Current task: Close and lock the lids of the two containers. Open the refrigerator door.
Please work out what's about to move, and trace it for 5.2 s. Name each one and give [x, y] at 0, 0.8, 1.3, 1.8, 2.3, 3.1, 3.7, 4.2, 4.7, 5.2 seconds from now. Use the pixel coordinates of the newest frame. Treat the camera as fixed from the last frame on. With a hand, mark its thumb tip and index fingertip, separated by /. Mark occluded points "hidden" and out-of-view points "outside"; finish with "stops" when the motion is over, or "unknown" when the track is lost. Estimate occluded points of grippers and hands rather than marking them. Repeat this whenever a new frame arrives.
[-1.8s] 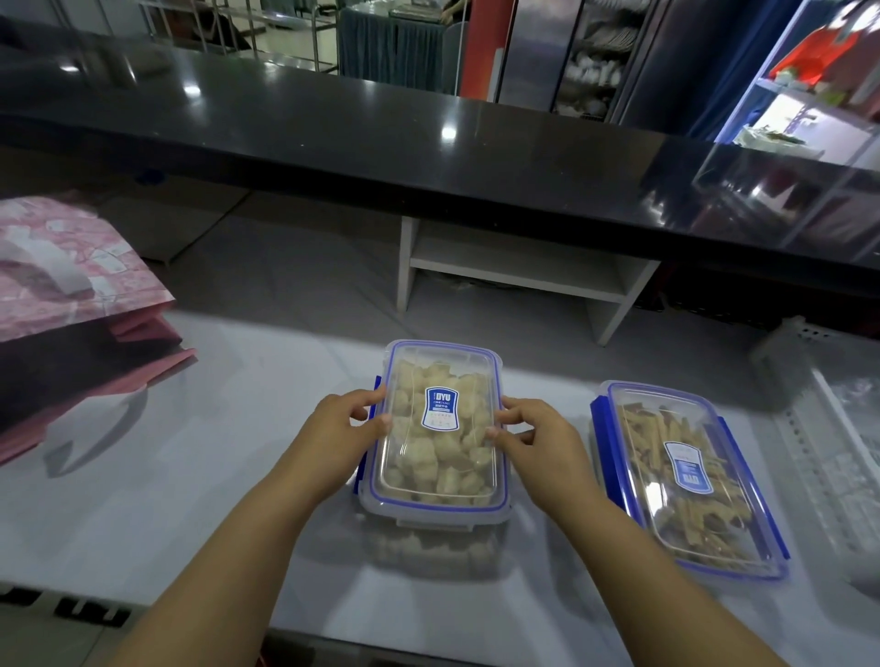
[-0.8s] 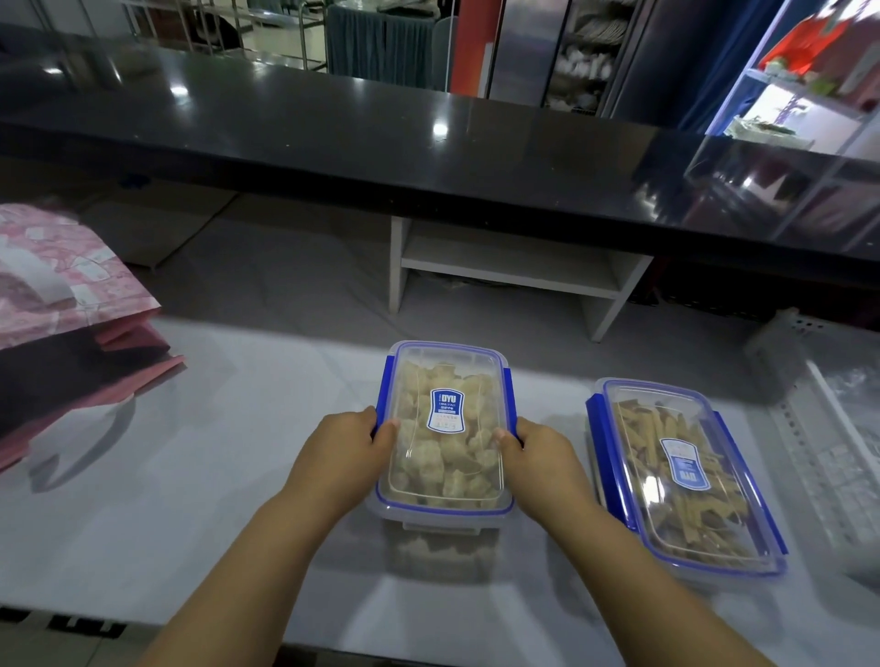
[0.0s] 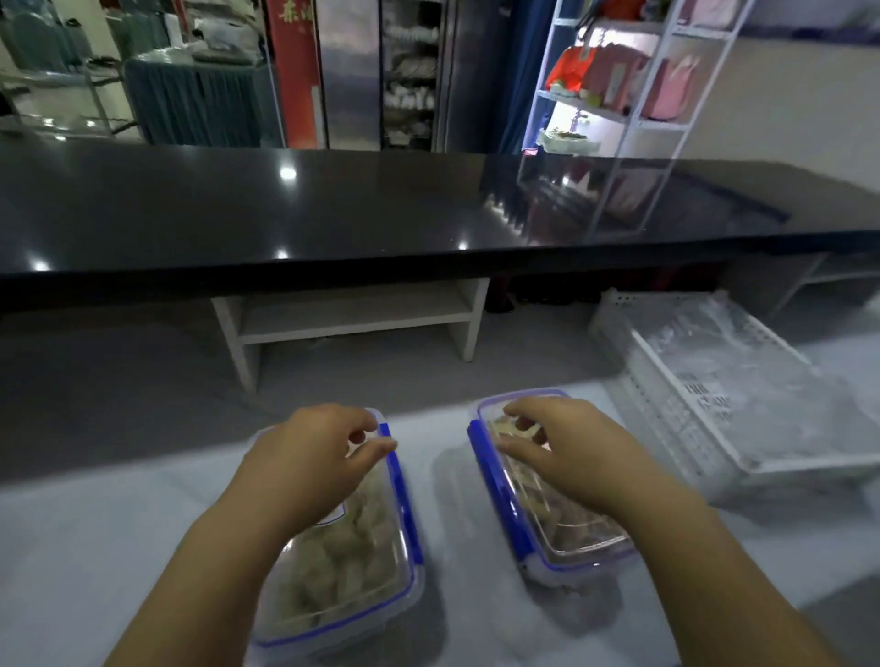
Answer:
left hand: [398, 432]/[385, 417] outside outside outside outside outside outside unknown
right hand: [494, 434]/[497, 401] outside outside outside outside outside unknown

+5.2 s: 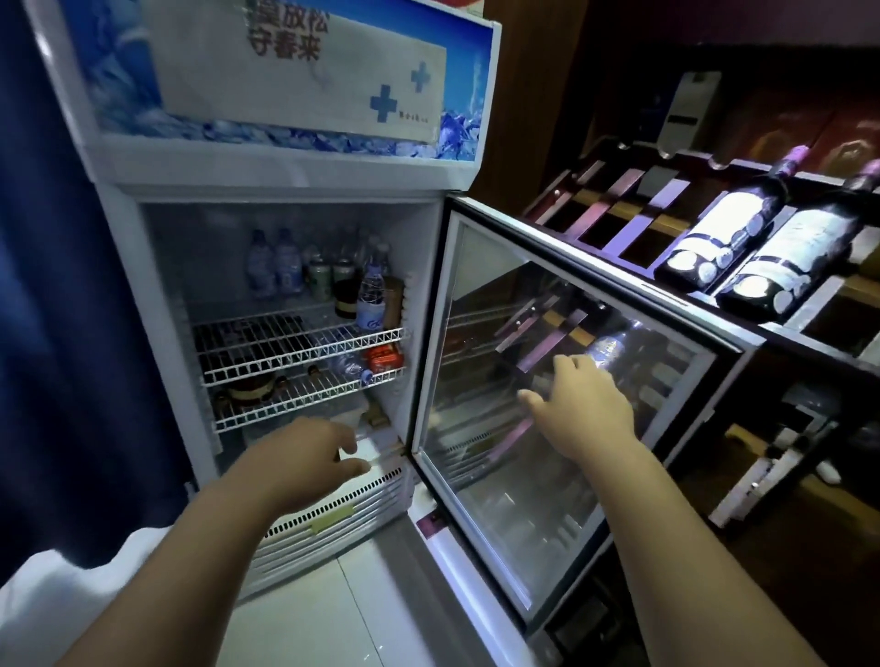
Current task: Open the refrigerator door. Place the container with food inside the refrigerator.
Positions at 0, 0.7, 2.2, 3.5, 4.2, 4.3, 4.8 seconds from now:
left hand: [372, 458]/[359, 448] outside unknown
right hand: [519, 387]/[553, 369] outside unknown

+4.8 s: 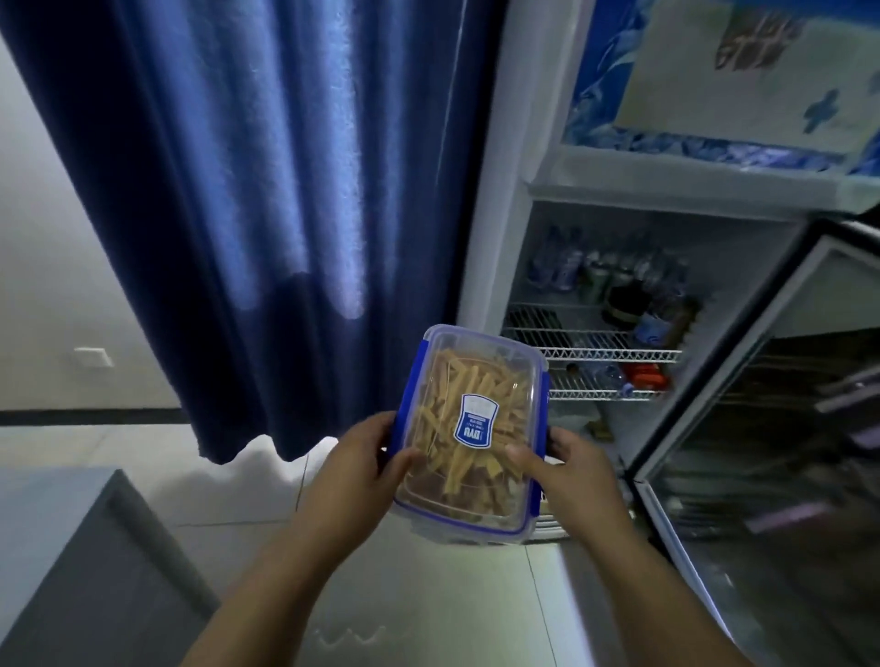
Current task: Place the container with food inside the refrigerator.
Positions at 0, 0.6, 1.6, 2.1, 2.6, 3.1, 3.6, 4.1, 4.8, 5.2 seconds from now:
clear blue-latched container of brown food strips: [472, 430] [576, 349] [553, 318] [529, 316] stops
left hand: [420, 447]/[415, 417] [548, 352]/[545, 347] [524, 293]/[503, 297] [508, 287]/[498, 289] [511, 316]/[502, 322] [429, 456]/[404, 455] outside unknown
right hand: [504, 447]/[515, 433] [602, 352]/[607, 336] [574, 336]/[566, 314] [561, 329]/[546, 316] [560, 328]/[564, 328] [479, 409]/[471, 401] outside unknown

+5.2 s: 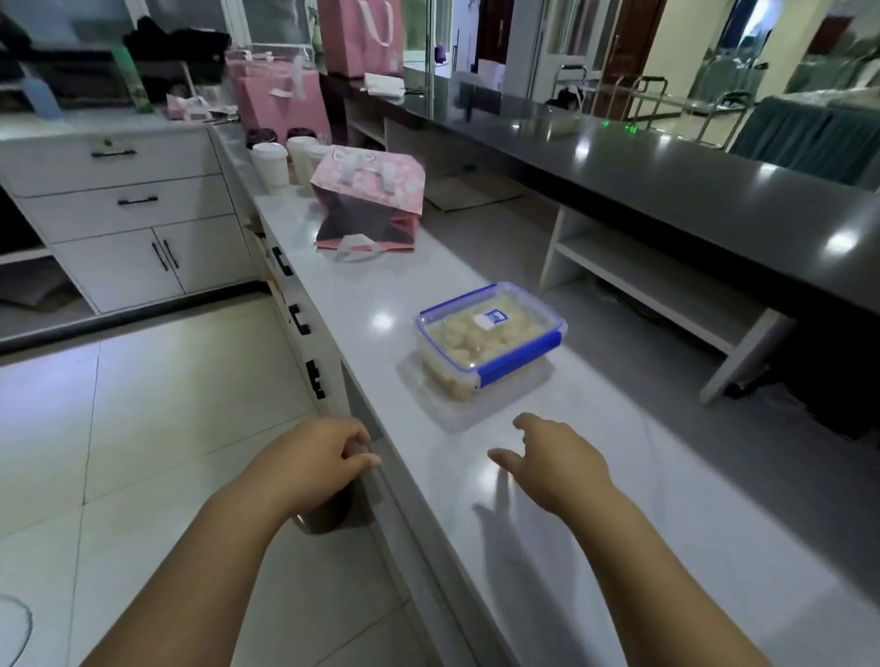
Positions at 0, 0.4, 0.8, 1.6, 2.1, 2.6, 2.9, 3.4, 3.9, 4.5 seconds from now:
clear blue-latched container of pale food cubes: [490, 338] [485, 329] [482, 337] [822, 633] hidden hidden hidden hidden hidden hidden
left hand: [378, 455]/[372, 448] [416, 332]/[410, 322] [450, 322]/[444, 328] [660, 568]/[693, 501] unknown
right hand: [492, 443]/[515, 422] [474, 348]/[524, 335] [493, 360]/[523, 346] outside unknown

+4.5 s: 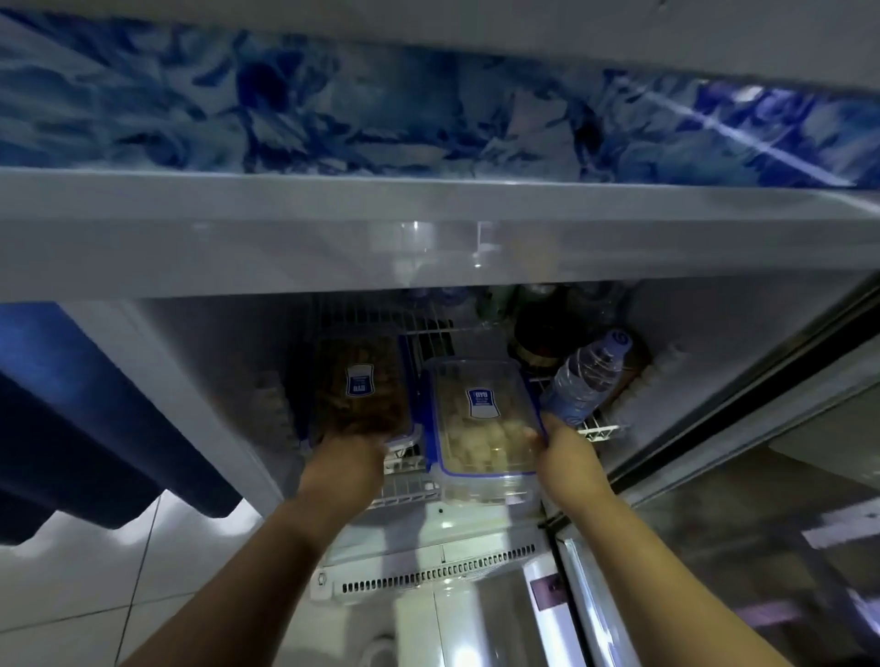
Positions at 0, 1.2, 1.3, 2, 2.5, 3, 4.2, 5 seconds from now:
clear blue-latched container of pale food cubes: [483, 424] [465, 379] [468, 381] [492, 441] [492, 441] [492, 441] hidden hidden
clear blue-latched container of brown food strips: [360, 392] [357, 386] [358, 386] [393, 480] [393, 480] [393, 480] hidden hidden
glass refrigerator door: [770, 536] [770, 536] [770, 536] [770, 536] outside outside outside outside
left hand: [372, 447]/[389, 433] [394, 448]/[399, 416] [399, 451]/[400, 425] outside unknown
right hand: [532, 439]/[528, 434] [474, 428]/[461, 404] [481, 432]/[477, 416] outside unknown

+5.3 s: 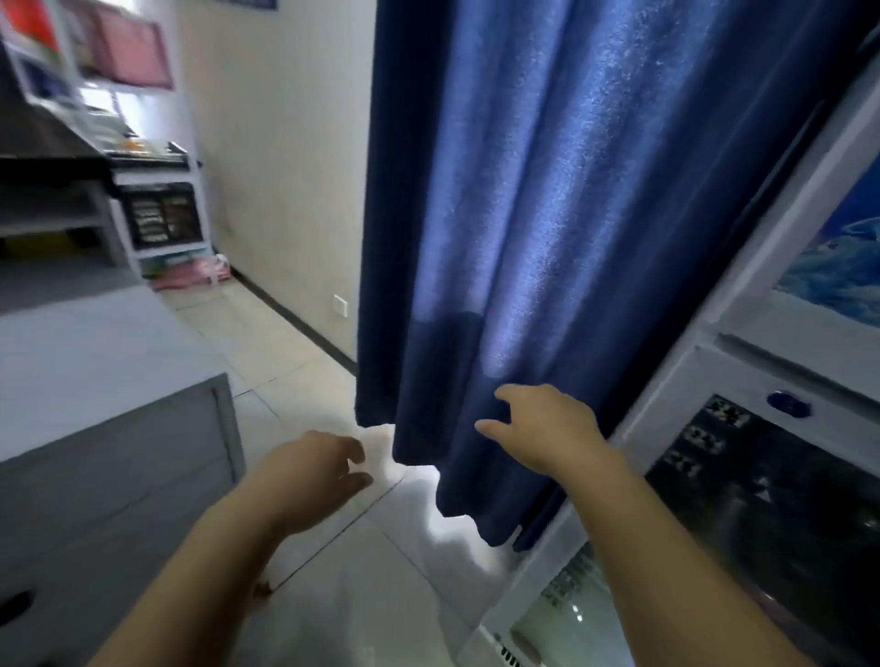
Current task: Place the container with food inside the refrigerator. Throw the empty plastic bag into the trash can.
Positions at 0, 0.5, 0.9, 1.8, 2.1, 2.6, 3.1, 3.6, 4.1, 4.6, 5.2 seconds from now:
left hand: [375, 469]/[369, 451] outside unknown
right hand: [480, 417]/[501, 410] outside outside outside outside outside outside outside unknown

